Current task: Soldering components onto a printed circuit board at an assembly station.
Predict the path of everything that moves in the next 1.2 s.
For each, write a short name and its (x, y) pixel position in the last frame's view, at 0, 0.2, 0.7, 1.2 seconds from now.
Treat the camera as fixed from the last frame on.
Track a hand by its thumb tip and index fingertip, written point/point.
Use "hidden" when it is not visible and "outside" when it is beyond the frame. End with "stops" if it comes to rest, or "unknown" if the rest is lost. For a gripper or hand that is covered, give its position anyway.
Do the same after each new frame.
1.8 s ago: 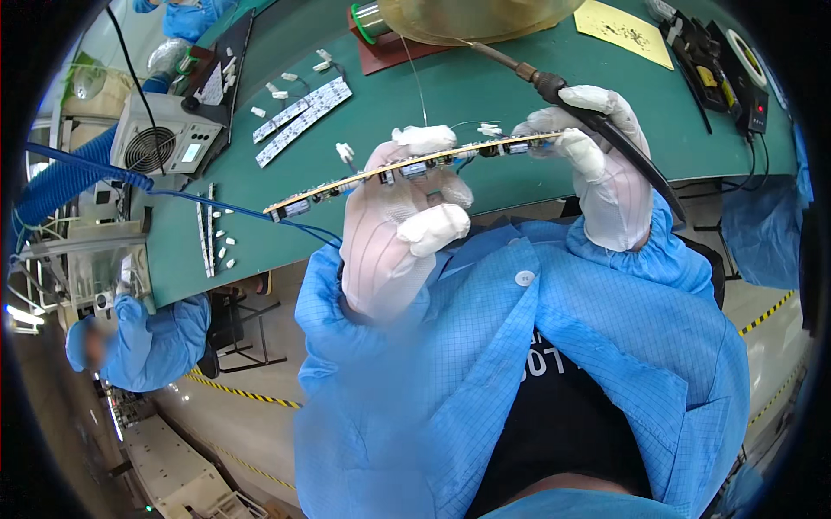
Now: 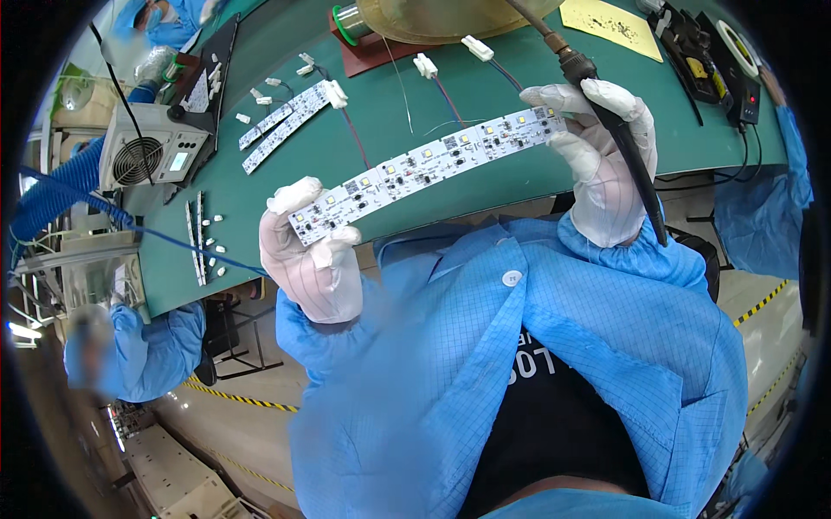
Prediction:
white LED circuit board with wired connectors: (431, 163) (425, 169) stops
black-handled soldering iron: (600, 100) (591, 94) (572, 90) (576, 91)
left hand: (346, 225)/(300, 184) (367, 230)/(317, 188) (380, 235)/(319, 189) (381, 232)/(329, 194)
right hand: (556, 144)/(583, 90) (553, 136)/(575, 81) (544, 131)/(558, 76) (545, 134)/(562, 78)

